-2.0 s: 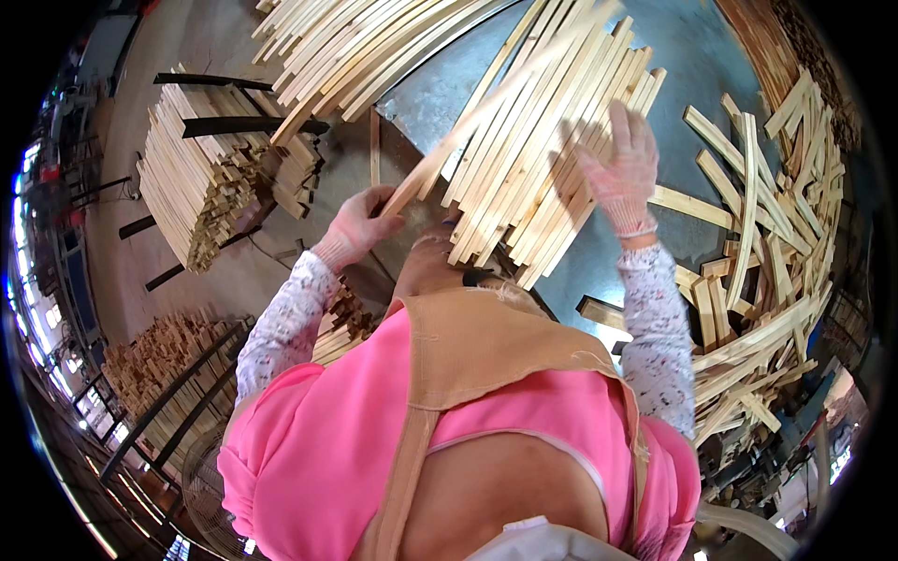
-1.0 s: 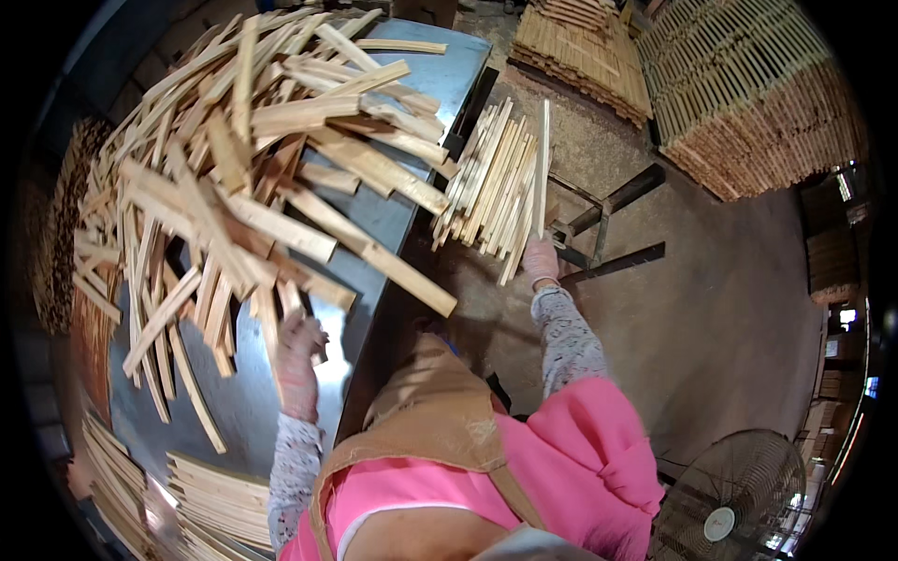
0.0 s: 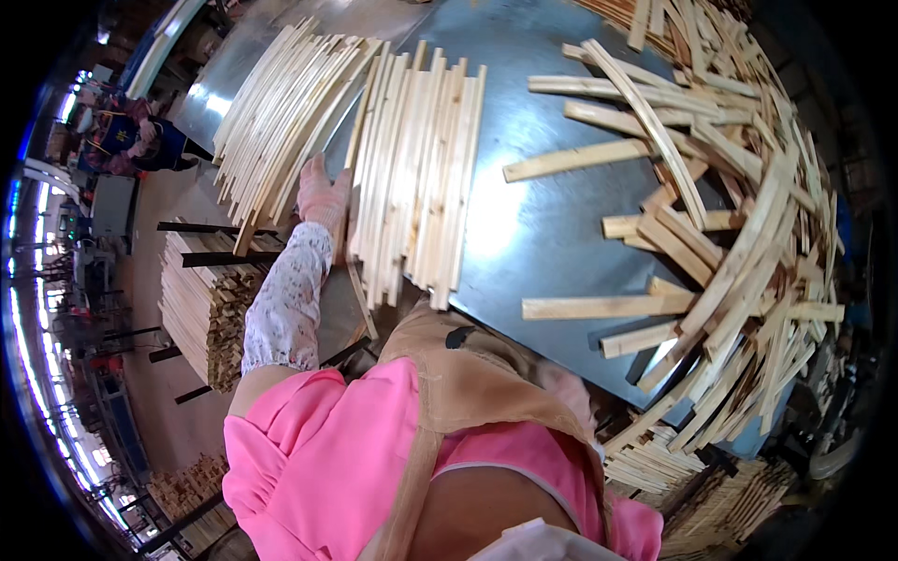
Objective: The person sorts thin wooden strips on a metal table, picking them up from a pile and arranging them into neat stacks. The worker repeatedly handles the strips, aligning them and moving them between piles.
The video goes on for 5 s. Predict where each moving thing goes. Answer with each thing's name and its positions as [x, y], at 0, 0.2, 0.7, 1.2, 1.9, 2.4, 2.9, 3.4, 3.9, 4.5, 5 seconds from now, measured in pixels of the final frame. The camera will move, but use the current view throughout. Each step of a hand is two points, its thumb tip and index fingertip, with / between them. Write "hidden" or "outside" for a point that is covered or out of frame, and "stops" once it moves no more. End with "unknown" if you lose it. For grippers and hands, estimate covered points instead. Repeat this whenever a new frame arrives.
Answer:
wide bundle of wooden strips: [417, 175] [414, 161] [429, 153] outside [407, 180] [396, 158] [340, 121] [293, 101] stops
flat wooden strip: hidden hidden hidden hidden hidden hidden [302, 131] [276, 112] [401, 77] [726, 233] [786, 262]
left hand: [344, 173]/[317, 156] [373, 140]/[357, 132] [394, 109]/[390, 92] [295, 10]/outside [357, 219]/[357, 202] [341, 189]/[340, 179] [277, 169]/[294, 162] [256, 139]/[273, 136] [388, 112]/[403, 107] [671, 327]/[670, 313] [770, 178]/[772, 169]
right hand: [545, 377]/[547, 365] [491, 182]/[507, 185] [465, 124]/[494, 112] [494, 52]/[530, 10] [483, 222]/[486, 206] [448, 187]/[474, 174] [384, 159]/[420, 138] [303, 127]/[342, 106] [392, 169]/[429, 137] [670, 343]/[703, 333] [726, 351]/[741, 354]

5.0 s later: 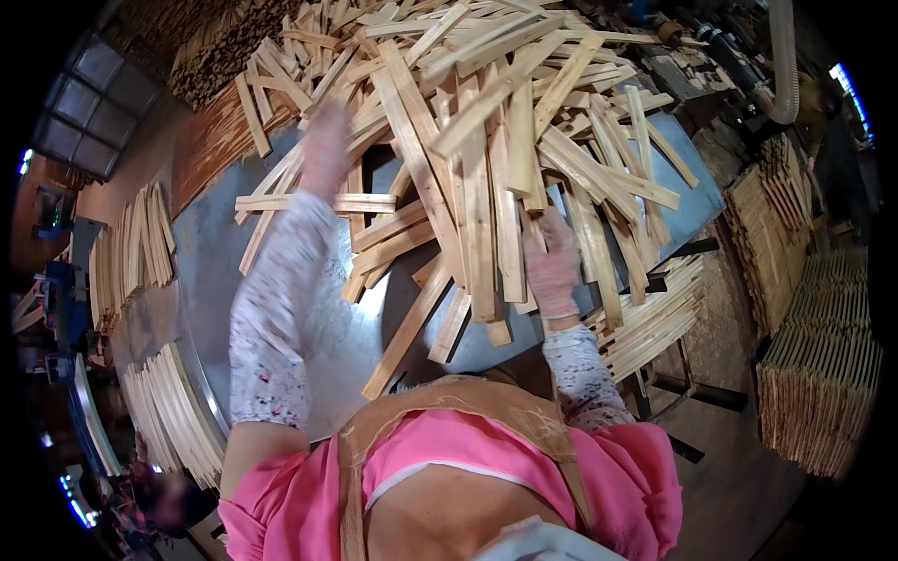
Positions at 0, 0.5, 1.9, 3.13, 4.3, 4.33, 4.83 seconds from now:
small bunch of wooden strips: [474, 210] [405, 215] [250, 356] [223, 381] [215, 396] stops
few wooden strips: hidden hidden [266, 305] [266, 359] [236, 335] [230, 345] [212, 393]
left hand: [354, 123]/[354, 112] [417, 263]/[392, 243] [245, 380]/[257, 373] [221, 411]/[223, 405] [224, 417]/[209, 415] [227, 412]/[216, 408] [233, 422]/[228, 419]
right hand: [524, 236]/[548, 212] [412, 259]/[429, 226] [279, 325]/[300, 304] [229, 391]/[237, 378] [251, 331]/[251, 305] [242, 340]/[245, 319] [229, 405]/[234, 386]

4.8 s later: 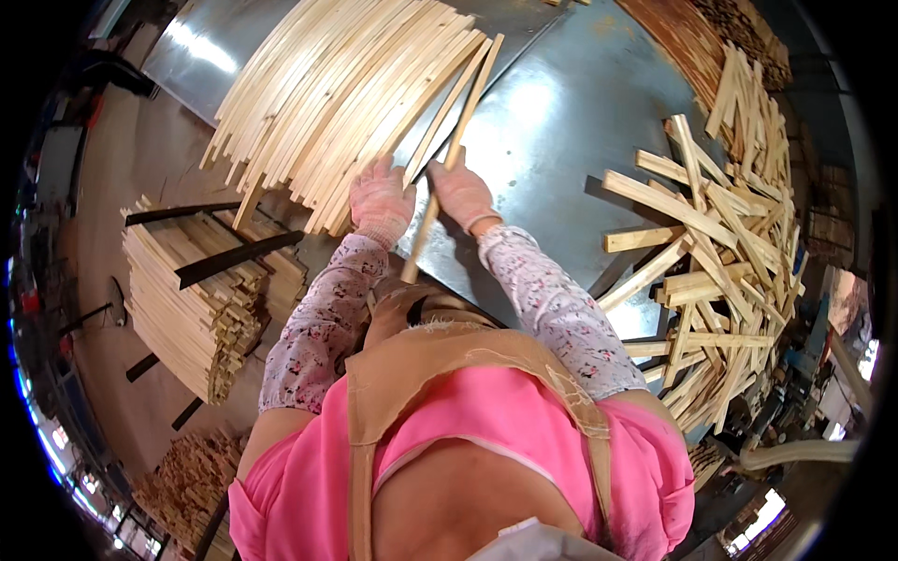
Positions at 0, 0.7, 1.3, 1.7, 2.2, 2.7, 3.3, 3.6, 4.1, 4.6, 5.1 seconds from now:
few wooden strips: [452, 140] [412, 126] hidden hidden hidden hidden hidden hidden hidden hidden hidden
pale wooden strip: hidden [299, 85] [662, 189] [472, 113] [478, 134] [478, 134] hidden hidden hidden hidden hidden
curved wooden strip: hidden hidden [718, 257] [720, 262] [585, 172] [467, 155] [437, 122] [437, 122] hidden hidden hidden
narrow stack of wooden strips: hidden hidden hidden hidden hidden hidden [617, 223] [636, 228] [527, 71] [574, 163] [609, 206]
curved wooden strip: hidden hidden hidden hidden hidden hidden [620, 120] [517, 91] [513, 66] hidden hidden
knotty wooden strip: hidden hidden hidden hidden hidden hidden hidden [448, 124] [444, 132] [518, 120] hidden
left hand: [411, 186]/[396, 168] [287, 125]/[278, 109] [581, 217]/[586, 184] [402, 184]/[402, 143] [543, 224]/[535, 199] [423, 223]/[420, 214] [388, 192]/[388, 162] [394, 193]/[406, 171] [399, 208]/[402, 174] [485, 150]/[497, 120] [613, 152]/[586, 124]
right hand: [435, 169]/[454, 156] [469, 183]/[475, 182] [626, 218]/[612, 216] [702, 230]/[688, 221] [526, 264]/[531, 249] [696, 256]/[711, 277] [551, 291]/[599, 272] [601, 303]/[621, 289] [488, 141]/[532, 125] [555, 261]/[578, 246] [564, 270]/[552, 258]

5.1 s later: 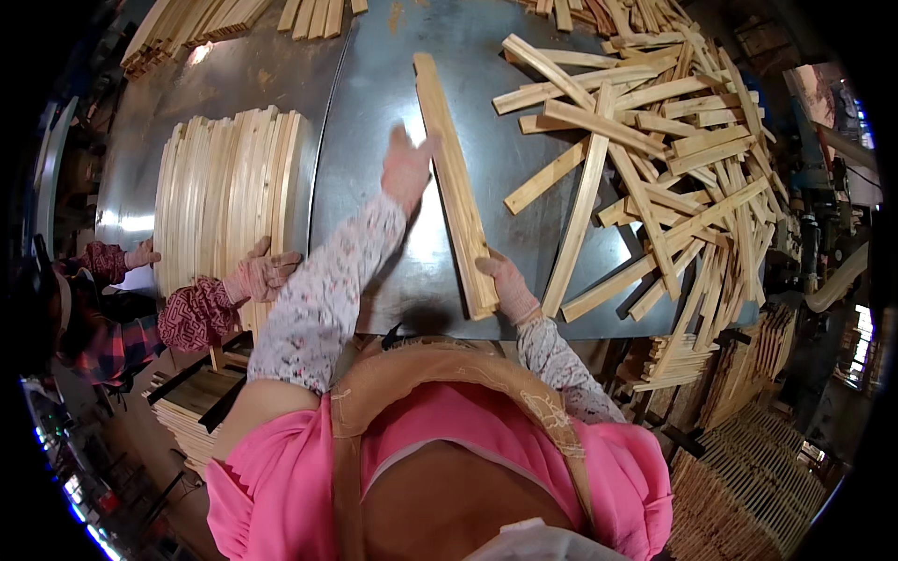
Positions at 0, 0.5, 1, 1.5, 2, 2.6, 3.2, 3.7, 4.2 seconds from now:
narrow stack of wooden strips: [453, 185] [438, 222] [438, 199] [439, 181] [446, 186] [440, 193] stops
long pale wooden strip: [584, 196] [573, 225] [453, 176] [454, 176] hidden hidden hidden hidden hidden
curved wooden strip: [603, 128] [603, 128] [603, 128] [618, 133] [524, 203] [481, 225] stops
knotty wooden strip: hidden hidden hidden hidden hidden [400, 218] [328, 200] stops
yellowish wooden strip: hidden hidden hidden hidden [630, 201] [620, 185] [523, 220] [507, 206] [574, 91]
left hand: [435, 131]/[405, 125] [457, 218]/[447, 216] [449, 249]/[405, 221] [438, 250]/[395, 225] [440, 244]/[400, 218] [410, 229]/[397, 218] [458, 281]/[437, 235] [424, 278]/[422, 243] [421, 282]/[408, 246]
right hand: [476, 260]/[467, 254] [555, 244]/[571, 236] [448, 273]/[448, 267] [581, 140]/[586, 123] [501, 146]/[486, 156] [609, 184]/[626, 160] [530, 151]/[512, 159] [519, 150]/[500, 160] [587, 110]/[583, 107]

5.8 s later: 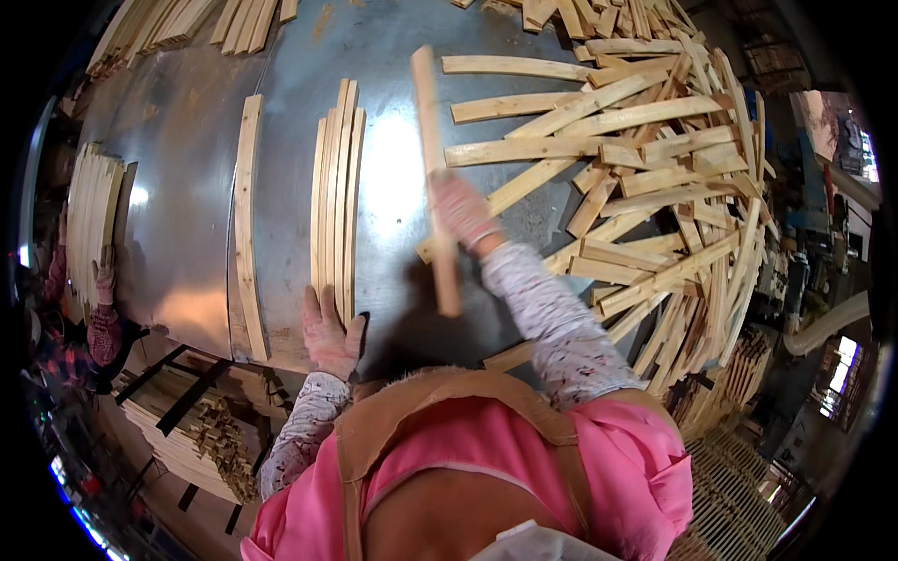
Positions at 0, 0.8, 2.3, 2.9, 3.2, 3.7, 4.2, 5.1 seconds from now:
thin wooden strip: [436, 180] [356, 224] [356, 224] hidden hidden hidden hidden hidden
flat wooden strip: [512, 192] [474, 246] [251, 221] [253, 233] stops
yellowish wooden strip: hidden [536, 230] [536, 230] [536, 230] [545, 216] [466, 244] [475, 226] [446, 233]
pale wooden strip: hidden hidden [639, 127] [629, 199] [629, 201] [616, 179] [505, 273] [506, 268]
reddish wooden strip: hidden hidden hidden [610, 166] [610, 166] [600, 168] [489, 268] [457, 279]
left hand: [363, 320]/[324, 288] [442, 311]/[448, 301] [247, 311]/[237, 299] [422, 307]/[426, 278] [500, 313]/[513, 281] [426, 342]/[428, 304] [490, 322]/[484, 291] [440, 308]/[453, 301]
right hand: [425, 195]/[430, 188] [469, 249]/[462, 227] [619, 113]/[663, 130] [611, 214]/[641, 196] [611, 245]/[638, 218] [590, 189]/[599, 178] [483, 340]/[478, 321] [470, 334]/[467, 315]

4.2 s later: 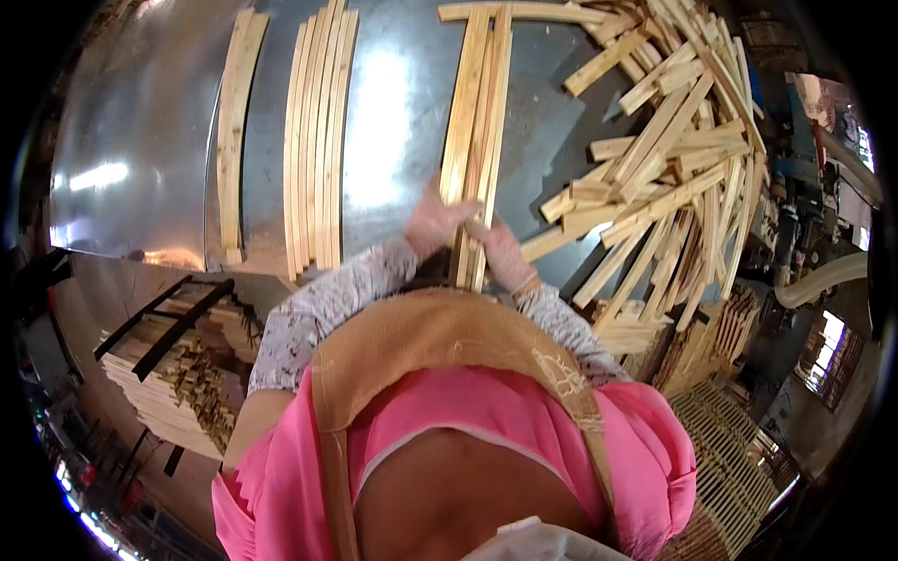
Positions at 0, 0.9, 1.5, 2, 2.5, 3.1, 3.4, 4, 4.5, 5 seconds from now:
yellowish wooden strip: [462, 112] [432, 117] hidden hidden hidden hidden hidden hidden hidden hidden
pale wooden strip: [494, 140] [495, 133] [525, 129] [513, 118] stops
reddish wooden strip: [477, 140] [444, 150] [426, 137] stops
tan wooden strip: hidden [477, 139] [498, 143] [499, 143] [413, 126] [219, 172] [205, 169] [167, 175] stops
small bunch of pale wooden strips: hidden hidden [347, 128] [342, 145] [342, 145] [354, 148] [364, 146] [400, 137] [396, 128] [381, 130]
left hand: [479, 204]/[471, 179] [425, 188]/[439, 186] [349, 244]/[323, 212] [443, 204]/[430, 162] [384, 172]/[371, 123] [233, 165]/[227, 163] [220, 160]/[218, 157] [209, 148]/[188, 132] [190, 190]/[172, 164] [226, 180]/[206, 163]
right hand: [471, 224]/[466, 209] [457, 215]/[453, 203] [492, 232]/[488, 223] [516, 201]/[544, 178] [499, 176]/[497, 142] [339, 146]/[381, 117] [356, 141]/[384, 123] [397, 141]/[395, 121] [376, 125]/[386, 111] [365, 119]/[393, 96]

